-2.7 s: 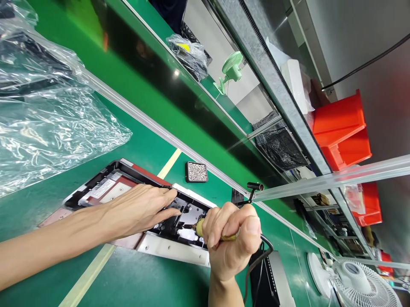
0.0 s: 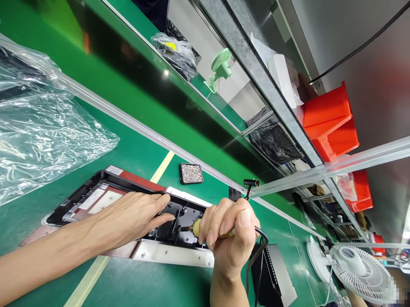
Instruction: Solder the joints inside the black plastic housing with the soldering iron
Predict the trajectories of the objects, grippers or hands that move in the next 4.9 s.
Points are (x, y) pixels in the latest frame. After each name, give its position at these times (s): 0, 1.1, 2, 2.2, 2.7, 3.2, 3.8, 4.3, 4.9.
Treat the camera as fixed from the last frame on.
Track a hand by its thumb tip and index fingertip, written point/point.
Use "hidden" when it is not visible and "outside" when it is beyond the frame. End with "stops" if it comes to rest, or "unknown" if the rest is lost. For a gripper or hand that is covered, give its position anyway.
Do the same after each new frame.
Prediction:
yellow-handled soldering iron with black cord: (201, 229) (204, 225) (205, 226) (205, 226) (201, 227) (197, 225) (195, 225) (202, 218) (207, 205)
left hand: (167, 212)/(153, 216) (167, 210)/(151, 221) (168, 209)/(154, 222) (167, 210)/(152, 222) (165, 213)/(147, 222) stops
right hand: (240, 201)/(226, 238) (242, 200)/(224, 235) (242, 199)/(225, 234) (242, 199)/(228, 234) (243, 209)/(223, 241) (237, 207)/(220, 241) (236, 200)/(221, 236) (260, 185)/(237, 225) (256, 172)/(232, 208)

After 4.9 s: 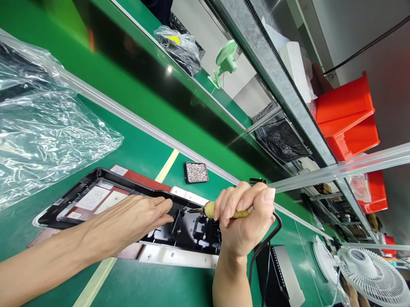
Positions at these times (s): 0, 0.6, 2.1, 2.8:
yellow-handled soldering iron with black cord: (215, 211) (210, 208) (226, 195) (236, 188)
left hand: (168, 211)/(150, 221) (166, 210)/(153, 220) (254, 189)/(220, 205) (265, 176)/(256, 197)
right hand: (270, 176)/(242, 214) (253, 175)/(229, 210) (218, 166)/(203, 155) (213, 164)/(201, 156)

